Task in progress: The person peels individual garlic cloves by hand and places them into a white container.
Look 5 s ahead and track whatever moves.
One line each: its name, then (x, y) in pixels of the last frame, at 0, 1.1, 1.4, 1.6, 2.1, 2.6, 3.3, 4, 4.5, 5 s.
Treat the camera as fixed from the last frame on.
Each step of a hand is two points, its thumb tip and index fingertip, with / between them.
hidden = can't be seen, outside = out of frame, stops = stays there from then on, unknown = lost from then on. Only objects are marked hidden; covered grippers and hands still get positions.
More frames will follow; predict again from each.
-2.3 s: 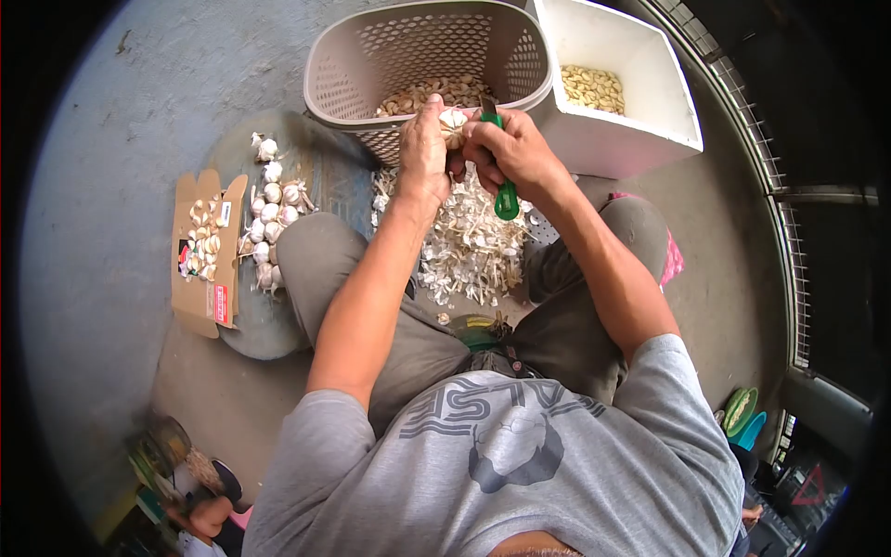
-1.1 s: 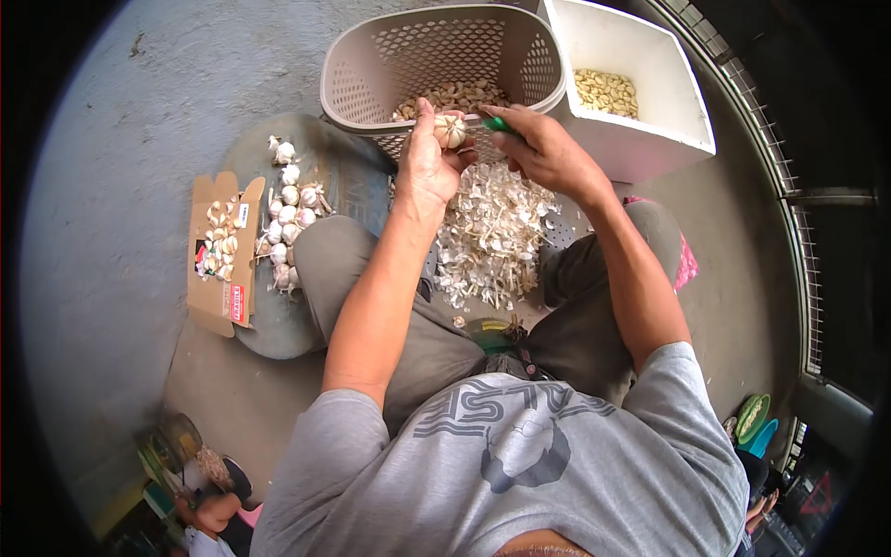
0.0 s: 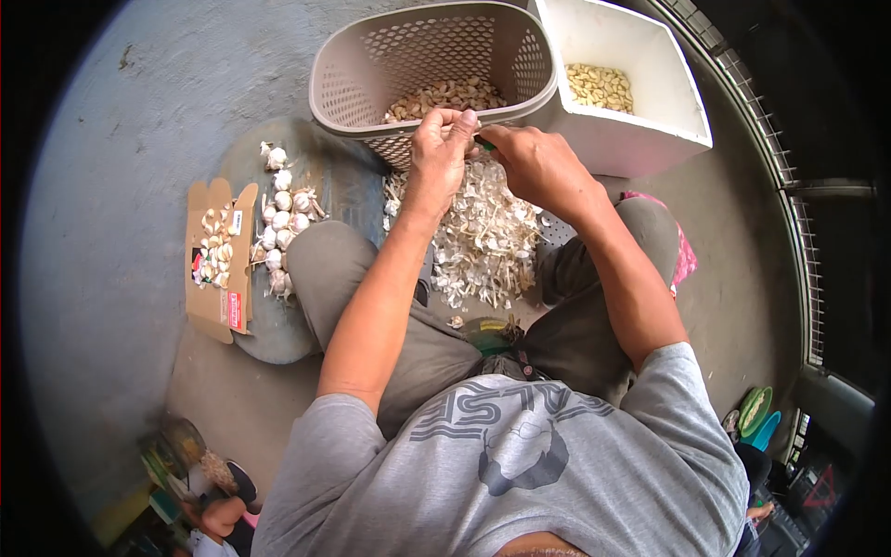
green-handled knife: (486, 142) (509, 152) (517, 159) (520, 152) (526, 118) (480, 137) (489, 148) (472, 126) (490, 135) (510, 140)
garlic bulb: (454, 132) (458, 138) (453, 134) (463, 142) (448, 139) (447, 130) (448, 137) (431, 121) (447, 130) (410, 113)
left hand: (471, 110)/(472, 122) (434, 101)/(470, 125) (424, 98)/(462, 118) (465, 109)/(473, 124) (436, 104)/(459, 120) (428, 98)/(446, 114) (423, 100)/(453, 123) (406, 98)/(439, 107) (431, 99)/(452, 117) (379, 90)/(410, 103)
right hand: (511, 155)/(498, 141) (467, 136)/(477, 134) (484, 129)/(479, 131) (487, 124)/(485, 124) (485, 86)/(497, 76) (442, 140)/(468, 142) (446, 130)/(471, 139) (428, 135)/(454, 124) (443, 122)/(456, 132) (470, 94)/(469, 112)

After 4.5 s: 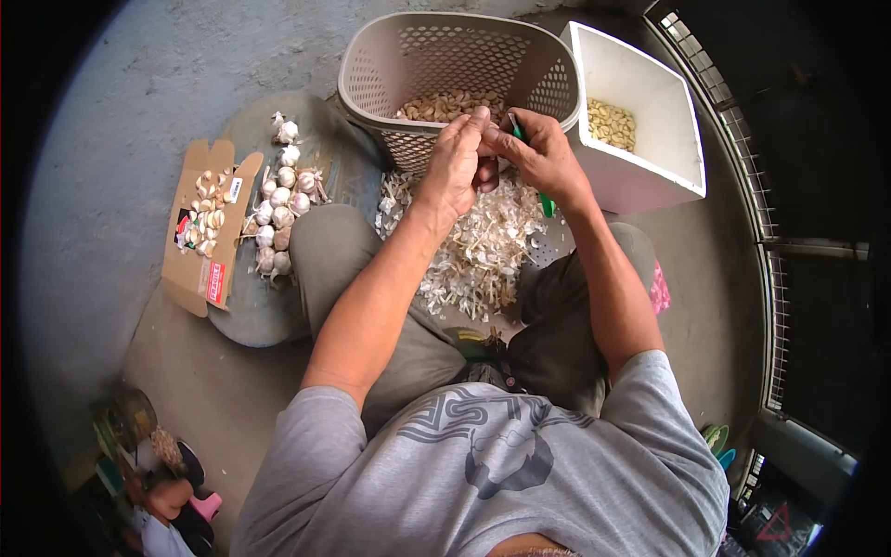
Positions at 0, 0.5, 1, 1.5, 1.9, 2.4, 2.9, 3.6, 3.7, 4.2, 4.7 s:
green-handled knife: (528, 153) (542, 162) (512, 135) (528, 136) (502, 143) (503, 173) (542, 140) (530, 145) (522, 142) (509, 151) (508, 169)
garlic bulb: (487, 139) (455, 115) (476, 127) (484, 120) (468, 129) (461, 131) (471, 134) (484, 132) (482, 133) (468, 139) (468, 146)
left hand: (479, 107)/(494, 128) (431, 86)/(457, 105) (461, 98)/(484, 114) (476, 107)/(486, 112) (452, 96)/(472, 124) (437, 101)/(470, 120) (439, 100)/(476, 116) (474, 103)/(499, 125) (474, 101)/(496, 122) (451, 97)/(488, 121) (452, 109)/(484, 130)
right hand: (488, 131)/(495, 143) (515, 111)/(509, 127) (470, 136)/(484, 119) (485, 118)/(495, 104) (459, 138)/(474, 125) (472, 126)/(469, 122) (539, 73)/(531, 74) (490, 125)/(487, 121) (484, 129)/(483, 128) (470, 131)/(475, 137) (479, 124)/(480, 136)

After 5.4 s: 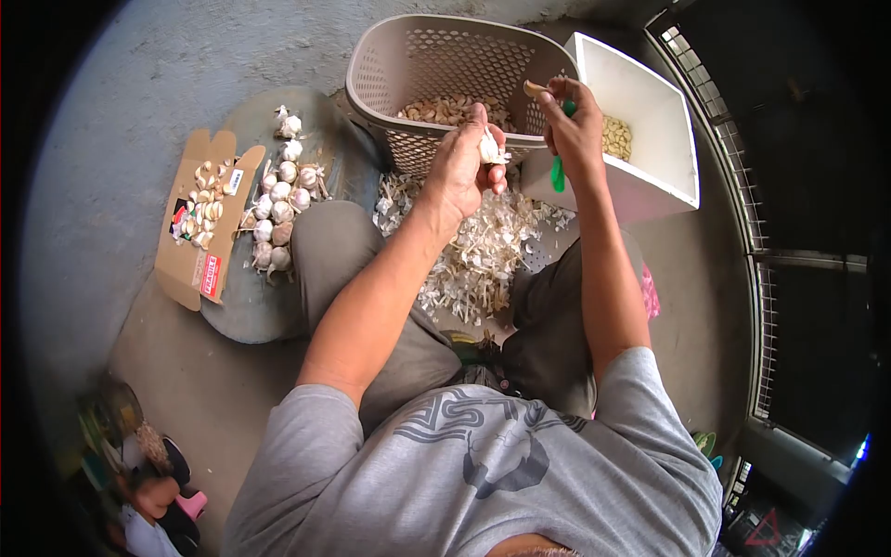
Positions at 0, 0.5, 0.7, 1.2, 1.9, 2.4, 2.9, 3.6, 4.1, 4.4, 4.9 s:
green-handled knife: (562, 143) (521, 144) (541, 160) (550, 170) (530, 163) (528, 168) (545, 166) (558, 157) (562, 153) (543, 168) (537, 167)
garlic bulb: (490, 148) (488, 139) (491, 133) (478, 130) (484, 126) (485, 133) (497, 137) (485, 132) (491, 140) (496, 130) (494, 123)
left hand: (472, 107)/(499, 138) (484, 117)/(503, 134) (479, 107)/(503, 121) (468, 104)/(494, 117) (481, 114)/(497, 127) (471, 115)/(489, 121) (502, 124)/(512, 131) (486, 121)/(494, 125) (487, 120)/(504, 122) (497, 138)/(500, 116) (486, 111)/(500, 111)
right hand: (543, 89)/(547, 92) (491, 138)/(500, 137) (524, 110)/(518, 119) (512, 109)/(515, 93) (487, 126)/(497, 128) (499, 117)/(498, 119) (520, 115)/(514, 122) (543, 99)/(538, 89) (534, 99)/(536, 91) (499, 127)/(499, 125) (501, 126)/(508, 138)

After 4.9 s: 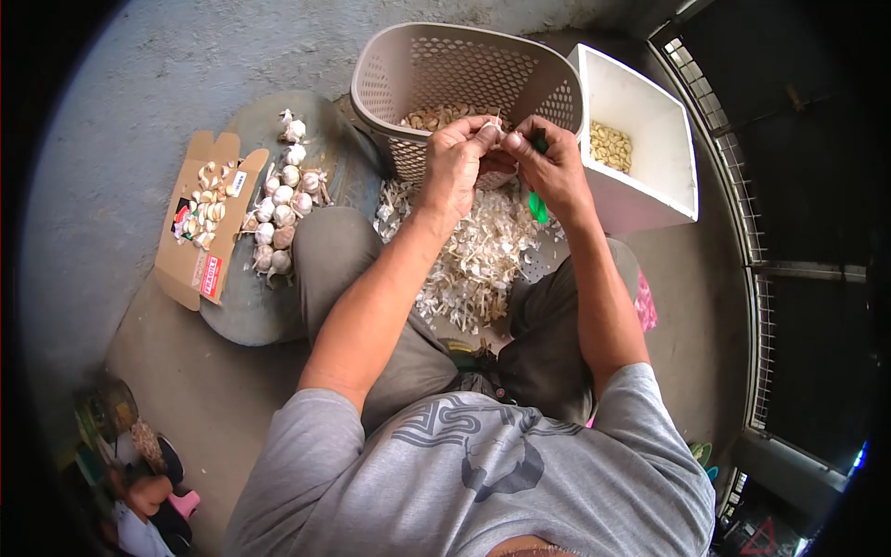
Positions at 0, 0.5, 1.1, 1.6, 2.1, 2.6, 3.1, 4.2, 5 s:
green-handled knife: (537, 178) (552, 194) (528, 146) (527, 195) (520, 190) (509, 203) (523, 179) (542, 178) (530, 181)
garlic bulb: (496, 134) (478, 122) (491, 133) (493, 134) (498, 133) (473, 127) (480, 120) (501, 136) (501, 133)
left hand: (488, 122)/(502, 122) (482, 116)/(489, 102) (505, 128)/(505, 118) (497, 119)/(498, 120) (505, 123)/(494, 127) (477, 106)/(480, 122) (471, 100)/(492, 111) (500, 125)/(498, 138) (502, 130)/(503, 138)
right hand: (503, 137)/(509, 150) (511, 157)/(509, 159) (492, 130)/(503, 127) (487, 142)/(497, 150) (485, 138)/(490, 150) (471, 163)/(476, 160) (486, 188)/(488, 180) (513, 137)/(515, 135) (512, 134)/(515, 132)

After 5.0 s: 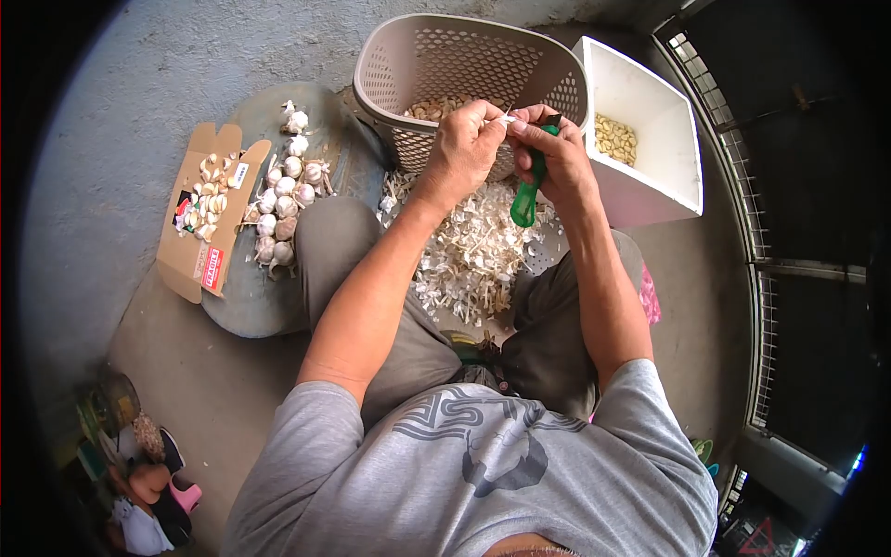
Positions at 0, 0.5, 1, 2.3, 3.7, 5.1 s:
green-handled knife: (535, 170) (529, 181) hidden (513, 180) (491, 169) (579, 157)
garlic bulb: (505, 121) (491, 121) (474, 117) hidden hidden hidden
left hand: (507, 119)/(508, 127) (493, 118)/(486, 121) (468, 105)/(467, 118) (598, 316)/(633, 304) (519, 312)/(519, 300) (544, 117)/(540, 113)
right hand: (517, 122)/(520, 121) (502, 121)/(506, 117) (494, 146)/(498, 131) (458, 177)/(454, 166) (489, 185)/(486, 169) (553, 105)/(555, 110)

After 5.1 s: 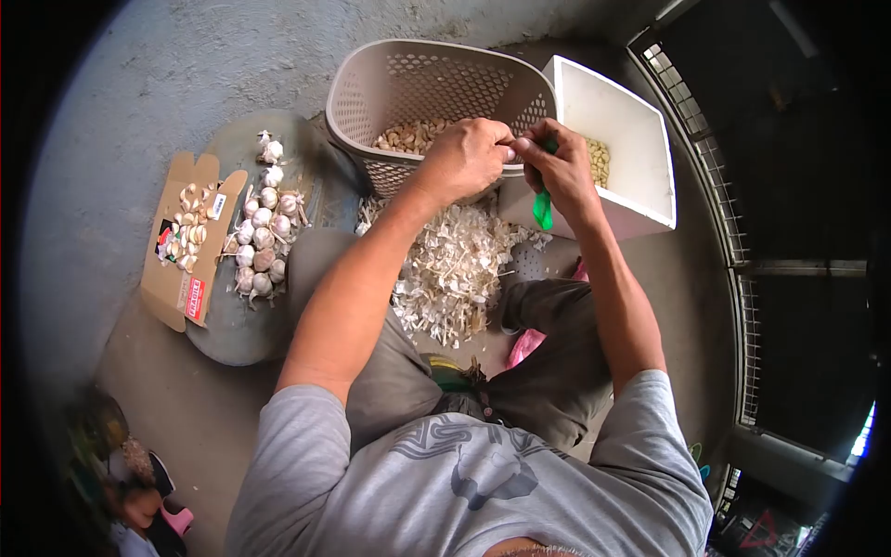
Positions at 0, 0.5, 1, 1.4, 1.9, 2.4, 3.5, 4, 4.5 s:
green-handled knife: (544, 188) (524, 184) (525, 176) (527, 169) (539, 166) (499, 143) (513, 165) (514, 167) (520, 175)
left hand: (509, 150)/(505, 145) (478, 109)/(484, 108) (490, 132)/(488, 129) (487, 116)/(481, 115) (473, 100)/(466, 91) (472, 106)/(485, 120) (482, 106)/(488, 114) (480, 101)/(485, 121) (484, 101)/(490, 126)
right hand: (517, 137)/(521, 142) (497, 195)/(486, 181) (491, 121)/(492, 136) (509, 108)/(503, 122) (493, 124)/(495, 111) (465, 144)/(472, 129) (489, 110)/(488, 109) (484, 109)/(485, 116) (480, 118)/(483, 121)

